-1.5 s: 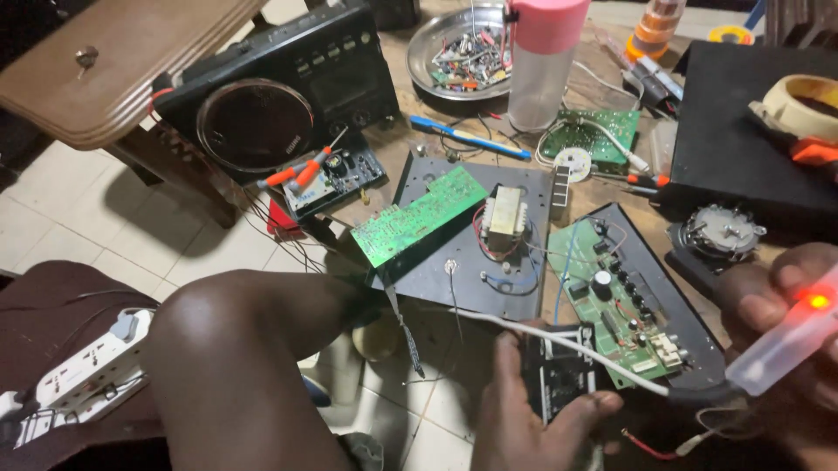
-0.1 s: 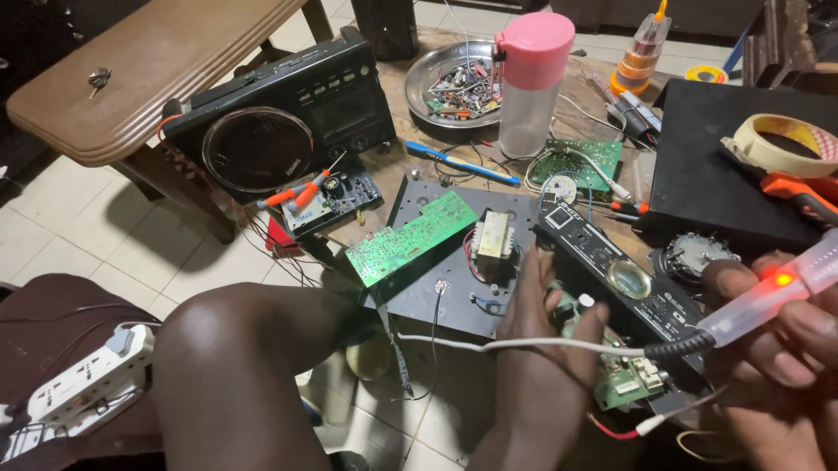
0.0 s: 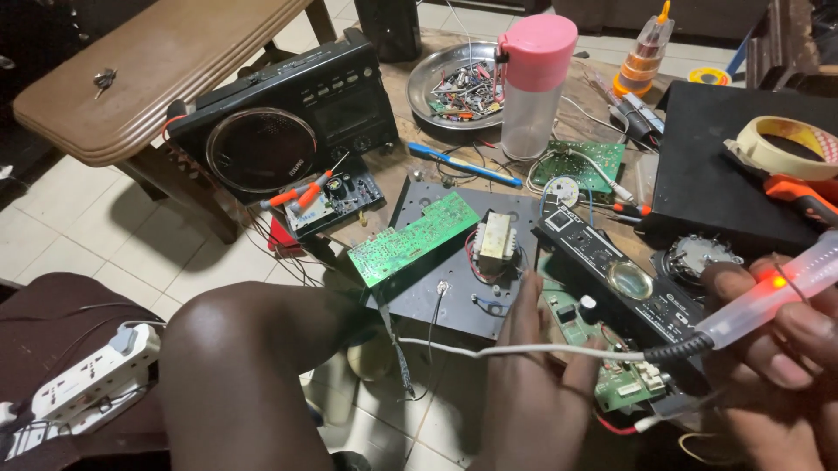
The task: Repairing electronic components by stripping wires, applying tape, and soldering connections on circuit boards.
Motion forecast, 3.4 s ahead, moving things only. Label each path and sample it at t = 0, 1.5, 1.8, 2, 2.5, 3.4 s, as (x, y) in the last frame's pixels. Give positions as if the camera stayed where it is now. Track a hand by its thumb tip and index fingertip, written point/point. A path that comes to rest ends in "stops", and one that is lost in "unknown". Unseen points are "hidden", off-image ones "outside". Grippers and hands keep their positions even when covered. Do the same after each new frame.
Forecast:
soldering iron with translucent handle and red light: (783, 281) hidden hidden (728, 387) (684, 353) (659, 342)
left hand: (590, 348)/(535, 277) (315, 40)/(320, 32) (249, 44)/(236, 33) (274, 73)/(211, 12) (465, 164)/(470, 166) (431, 101)/(445, 105)

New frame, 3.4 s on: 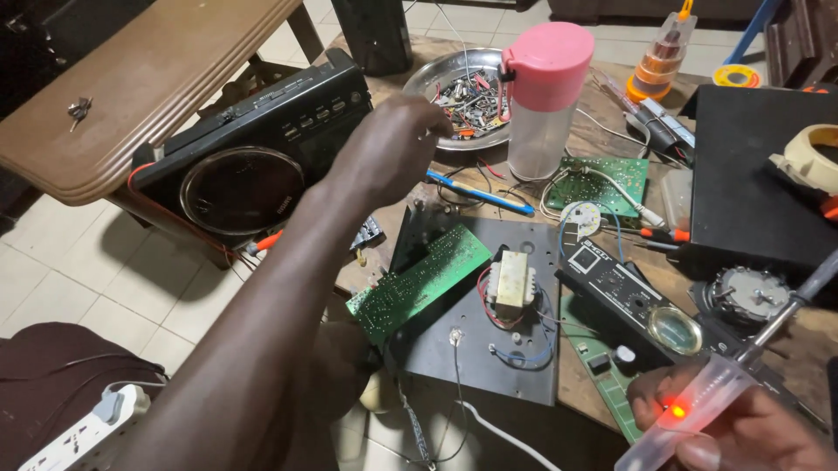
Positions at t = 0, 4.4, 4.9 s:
solder wire spool with yellow label: (736, 79) (736, 79) (810, 9)
left hand: (428, 136)/(443, 138) (695, 102)/(714, 73) (726, 34)/(700, 30)

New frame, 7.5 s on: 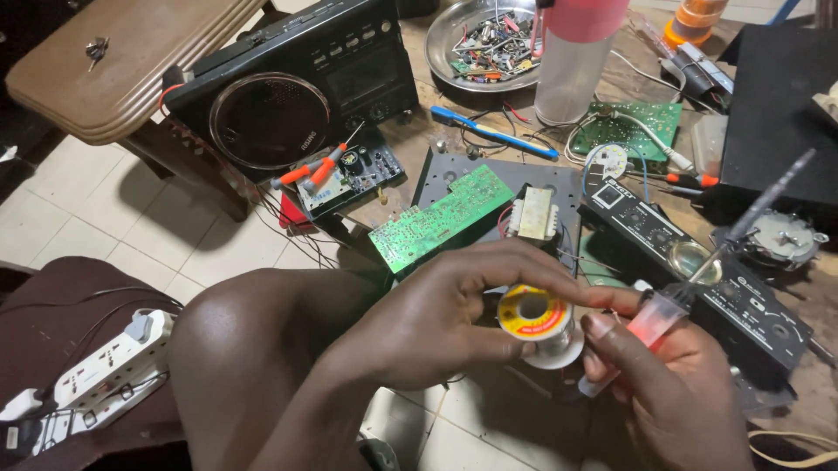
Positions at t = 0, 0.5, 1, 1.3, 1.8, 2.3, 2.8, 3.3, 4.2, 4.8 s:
soldering iron with translucent handle and red light: (655, 318) (658, 330) (677, 352) (671, 357) (729, 329) (734, 332) (753, 326) (753, 329) (729, 346) (744, 335)
solder wire spool with yellow label: (540, 324) (543, 333) (550, 351) (552, 364) (558, 356) (538, 345) (534, 325) (535, 321) (552, 310) (551, 325)
short thin wire: hidden hidden hidden hidden (634, 330) (644, 324) (666, 317) (673, 318) (648, 345) (657, 335)
left hand: (505, 355)/(581, 303) (527, 362)/(575, 299) (535, 380)/(580, 292) (535, 380)/(583, 303) (552, 337)/(594, 331) (552, 331)/(586, 319) (548, 310)/(580, 305) (535, 300)/(570, 296) (565, 324)/(593, 308) (613, 352)/(623, 327)
right hand: (603, 329)/(583, 299) (594, 351)/(579, 338) (594, 360)/(585, 341) (598, 368)/(594, 363) (658, 328)/(647, 309) (660, 332)/(647, 317) (679, 323)/(665, 311) (679, 322)/(663, 316) (660, 350)/(635, 347) (675, 337)/(658, 326)

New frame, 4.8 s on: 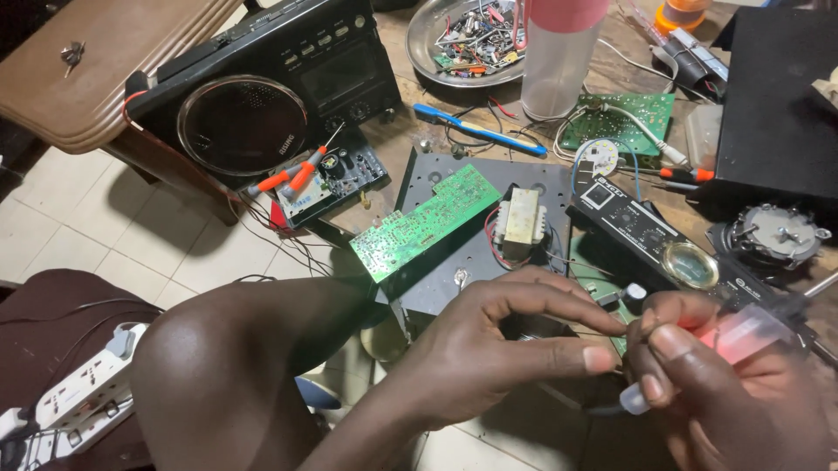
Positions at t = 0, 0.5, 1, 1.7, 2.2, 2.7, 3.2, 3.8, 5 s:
soldering iron with translucent handle and red light: (736, 336) (662, 321) (630, 325) (605, 351) (599, 354) stops
solder wire spool with yellow label: (530, 334) (514, 329) (488, 313) (413, 284) (417, 288) (419, 294) stops
short thin wire: (647, 336) (597, 321) (557, 289) (501, 258) (485, 256) (489, 258) (495, 259) (492, 262) (486, 268)
left hand: (595, 362)/(606, 333) (573, 329)/(578, 334) (543, 306)/(562, 280) (476, 282)/(491, 254) (458, 282)/(479, 257) (459, 287)/(480, 258) (466, 290)/(486, 264) (466, 286)/(483, 265) (464, 290)/(479, 269)
right hand: (665, 338)/(648, 327) (610, 345)/(598, 315) (592, 355)/(567, 312) (579, 370)/(569, 357) (588, 384)/(568, 348) (589, 382)/(569, 352) (589, 379)/(572, 357) stops

